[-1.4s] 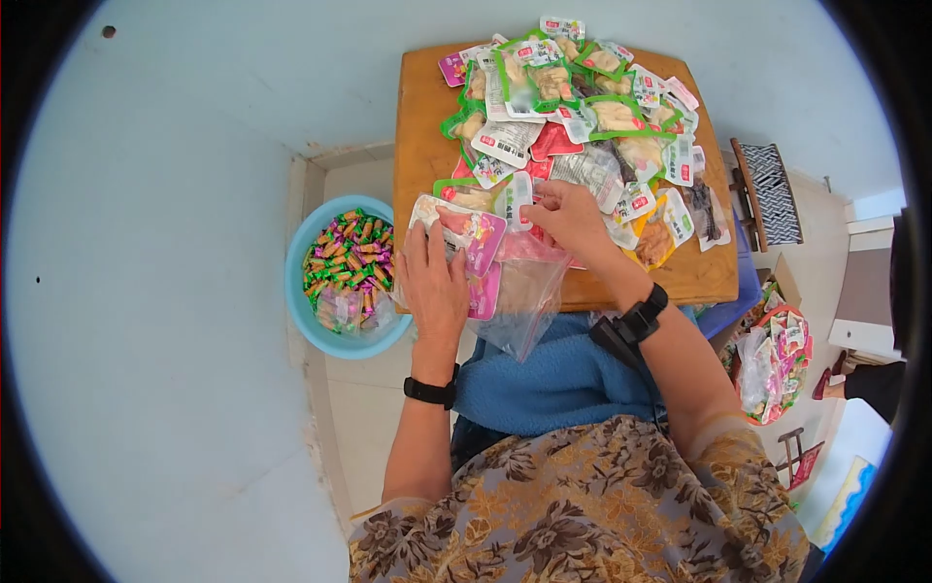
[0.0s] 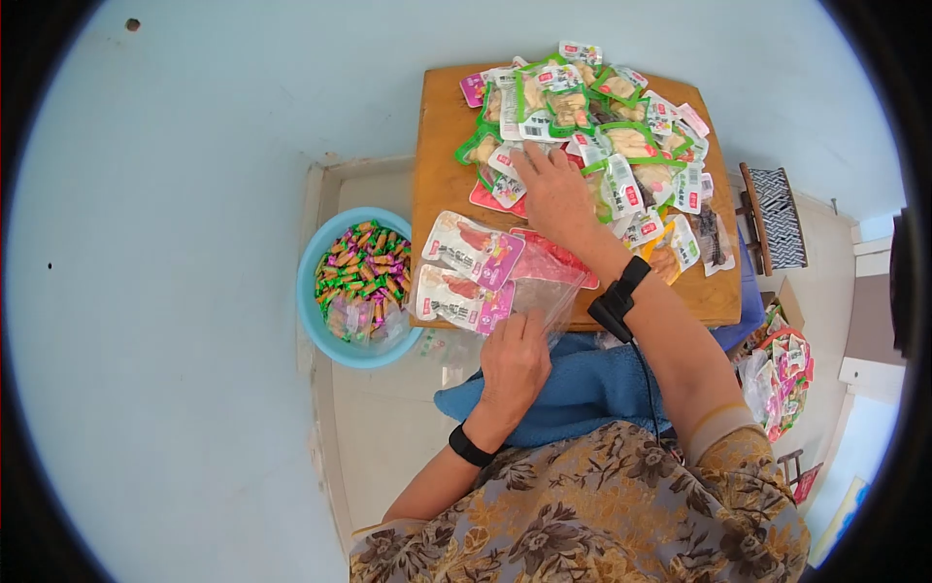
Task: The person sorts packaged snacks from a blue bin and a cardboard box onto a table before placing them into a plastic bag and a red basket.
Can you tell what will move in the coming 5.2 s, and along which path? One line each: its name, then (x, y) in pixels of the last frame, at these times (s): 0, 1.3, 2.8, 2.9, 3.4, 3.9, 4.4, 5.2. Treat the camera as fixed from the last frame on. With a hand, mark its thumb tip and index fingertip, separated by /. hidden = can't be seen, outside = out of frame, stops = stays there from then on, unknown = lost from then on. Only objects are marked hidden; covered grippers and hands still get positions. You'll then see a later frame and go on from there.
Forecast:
white and purple snack packet: (513, 160) (571, 375) (478, 307) (472, 306) (452, 301) (446, 292) stops
green and white snack packet: (604, 189) (579, 219) stops
left hand: (538, 333)/(536, 311) (531, 319)/(526, 314) (545, 327)/(542, 310) (548, 328)/(546, 310) (558, 329)/(558, 312) (561, 327)/(557, 296) (563, 313)/(545, 263) (547, 298)/(541, 261)
right hand: (534, 187)/(519, 153) (575, 356)/(579, 345) (525, 316)/(508, 292) (517, 317)/(502, 293) (488, 314)/(486, 310) (487, 302)/(491, 302) (508, 297)/(507, 278) (577, 223)/(563, 199)

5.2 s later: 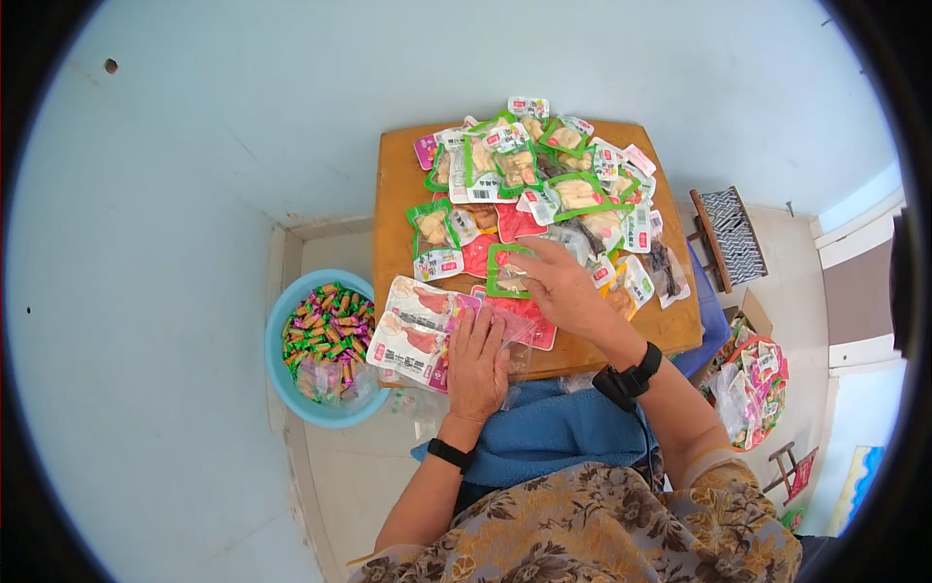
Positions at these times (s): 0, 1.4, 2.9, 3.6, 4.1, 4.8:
clear zip bag of snack packets: (434, 338) (421, 330) (450, 349) (452, 348) (444, 352) (442, 348)
white and purple snack packet: (409, 351) (409, 340) (420, 354) (409, 356) (409, 361) (385, 364)
white and purple snack packet: (467, 178) (481, 266) (543, 361) (463, 330) (473, 323) (457, 324)
left hand: (507, 351)/(499, 318) (495, 288)/(492, 292) (518, 369)/(516, 373) (521, 370)/(518, 370) (535, 388)/(532, 379) (463, 373)/(451, 357)
right hand: (530, 279)/(515, 259) (521, 325)/(533, 264) (573, 363)/(559, 349) (495, 339)/(485, 323) (507, 333)/(500, 315) (499, 330)/(486, 320)

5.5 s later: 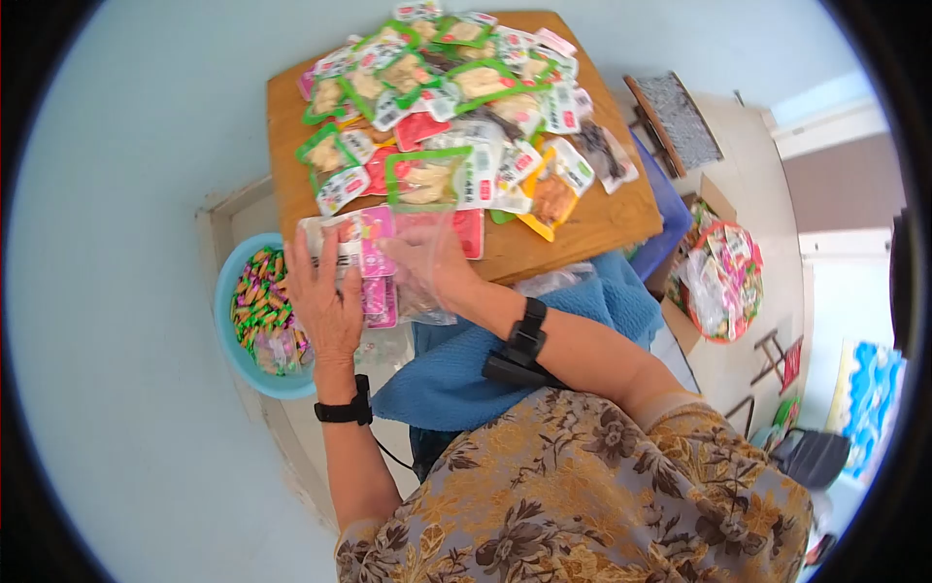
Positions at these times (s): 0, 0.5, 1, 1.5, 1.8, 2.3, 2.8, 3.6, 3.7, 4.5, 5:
clear zip bag of snack packets: (371, 265) (373, 265) (375, 266) (373, 269) (373, 272) (350, 307) (562, 388) (598, 334) (601, 344) (650, 361) (644, 339)
left hand: (354, 264)/(333, 229) (381, 271)/(364, 232) (457, 333)/(436, 283) (454, 317)/(460, 290) (441, 323)/(435, 312) (319, 386)/(327, 376) (413, 445)/(409, 451) (489, 385)/(491, 388) (499, 399)/(496, 403) (619, 393)/(621, 362) (623, 371)/(626, 373)
right hand: (381, 240)/(384, 257) (374, 248)/(392, 243) (459, 213)/(462, 209) (456, 231)/(444, 186) (455, 241)/(430, 219) (432, 241)/(436, 231) (649, 283)/(627, 291) (660, 272)/(642, 286) (672, 279)/(652, 297) (703, 332)/(687, 338) (678, 314)/(671, 313)

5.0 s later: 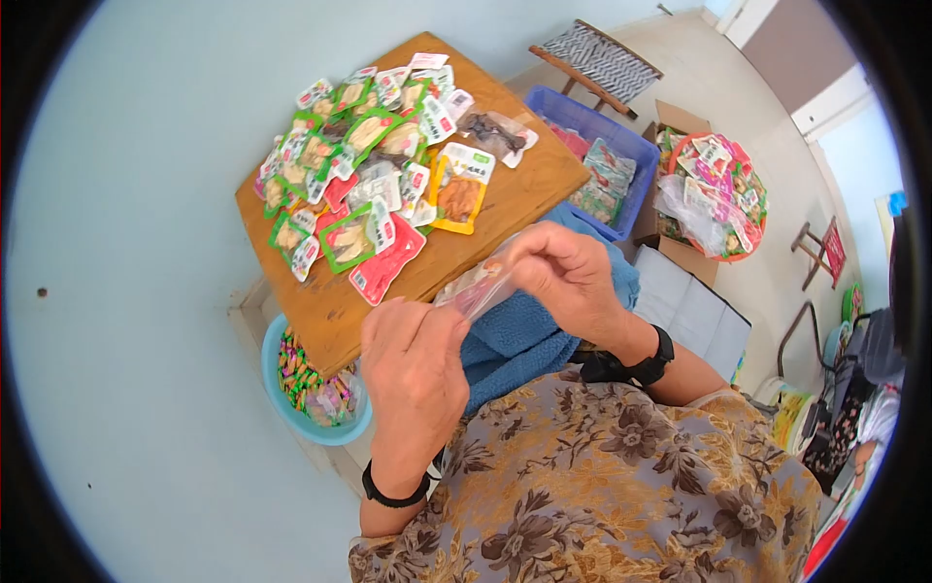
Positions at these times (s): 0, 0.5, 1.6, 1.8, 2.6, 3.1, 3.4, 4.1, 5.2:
clear zip bag of snack packets: (478, 287) (488, 280) (509, 274) (515, 268) (536, 265) (486, 275) (493, 289) (495, 279) (595, 169)
left hand: (465, 323)/(458, 323) (463, 330)/(459, 329) (413, 364)/(395, 367) (431, 341)/(412, 331) (511, 311)/(494, 316) (460, 248)/(456, 259) (492, 292)/(488, 309) (479, 276)/(480, 280) (554, 212)/(561, 175)
right hand: (517, 251)/(517, 253) (499, 306)/(500, 300) (524, 314)/(523, 310) (515, 310)/(515, 309) (532, 288)/(517, 259) (523, 302)/(513, 289) (529, 301)/(515, 238) (521, 288)/(512, 256) (603, 171)/(604, 169)

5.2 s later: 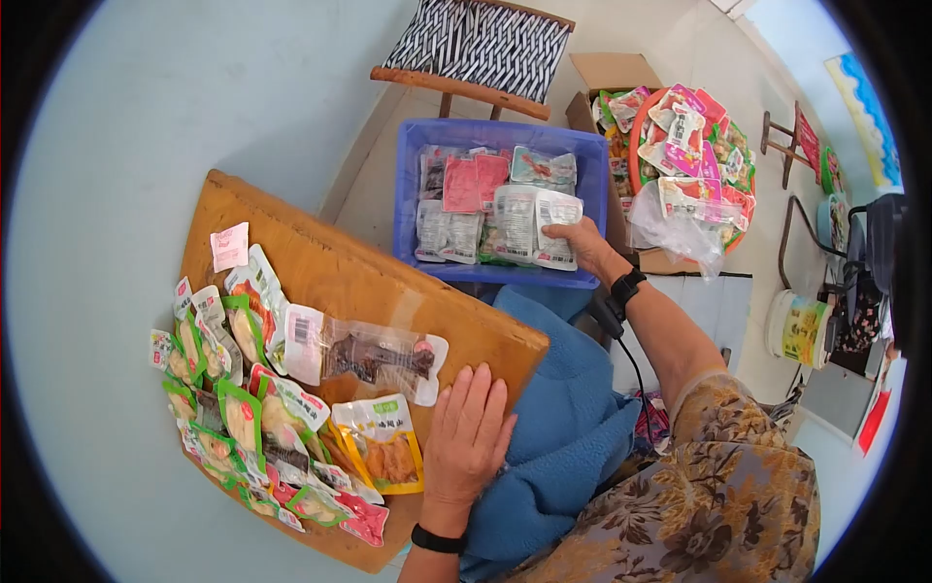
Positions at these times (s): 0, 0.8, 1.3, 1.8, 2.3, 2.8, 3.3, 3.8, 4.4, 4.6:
clear zip bag of snack packets: (533, 226) (472, 185) (448, 171) stops
white and purple snack packet: (681, 134) (681, 134) (681, 134) (681, 134) (681, 134) (681, 134) (683, 137) (700, 174) (735, 231) (735, 231)
right hand: (546, 228)/(543, 215) (484, 180)/(476, 172) (455, 173)/(475, 156) (464, 185)/(453, 165) (606, 232)/(596, 231) (678, 241)/(668, 238) (670, 229)/(662, 219) (677, 249)/(678, 238) (675, 243)/(670, 236) (681, 247)/(666, 241)

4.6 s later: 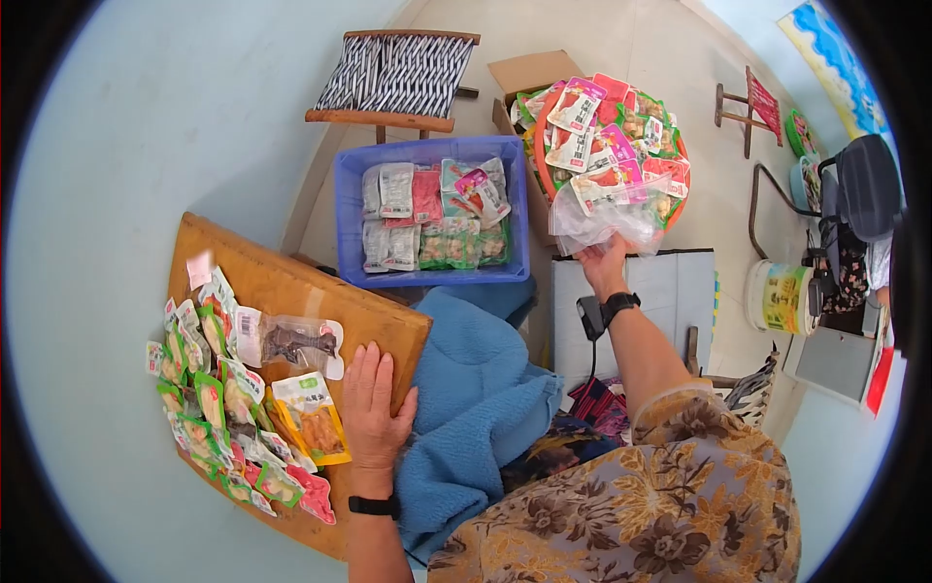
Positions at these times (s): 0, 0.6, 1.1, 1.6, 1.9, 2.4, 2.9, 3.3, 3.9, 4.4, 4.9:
white and purple snack packet: (482, 195) (448, 191) (462, 177) (469, 185) (567, 144) (644, 155) stops
crumpled clear plastic bag: (604, 220) (601, 224) (601, 224) (601, 224) (601, 224) (601, 224) (604, 229) (585, 223) (572, 223) (585, 224) (576, 225)
right hand: (608, 228)/(595, 225) (476, 227)/(494, 202) (482, 215)/(495, 200) (485, 208)/(484, 196) (566, 162)/(564, 147) (647, 193)/(661, 182) (633, 229)/(658, 220) (628, 220)/(628, 217) (606, 220)/(610, 230) (643, 221)/(651, 221) (623, 222)/(621, 219)

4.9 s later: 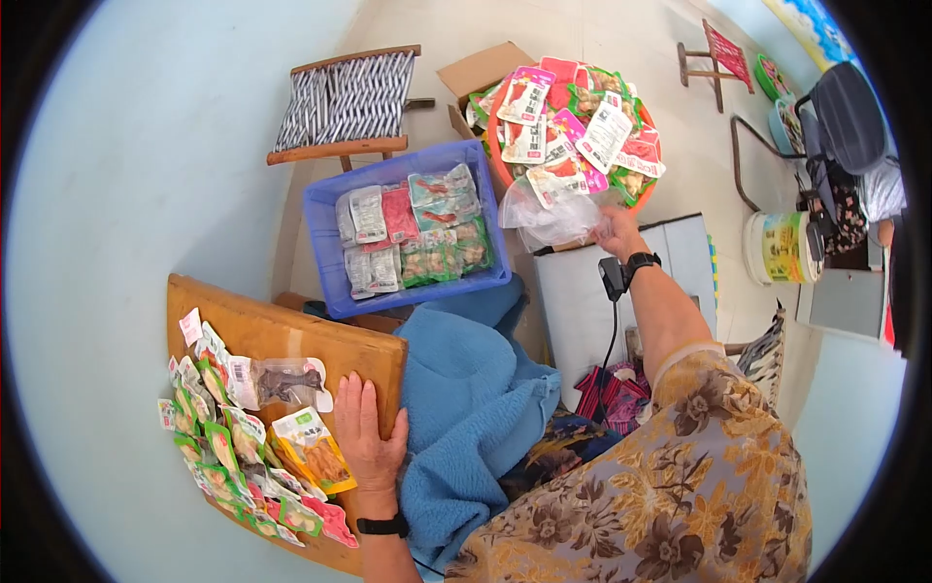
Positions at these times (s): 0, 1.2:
round red basket of snacks: (574, 143) (574, 189)
white and purple snack packet: (604, 134) (622, 143)
crumpled clear plastic bag: (552, 216) (551, 268)
left hand: (397, 414)/(369, 383) (458, 376)/(431, 340)
right hand: (599, 204)/(597, 201) (597, 268)/(599, 246)

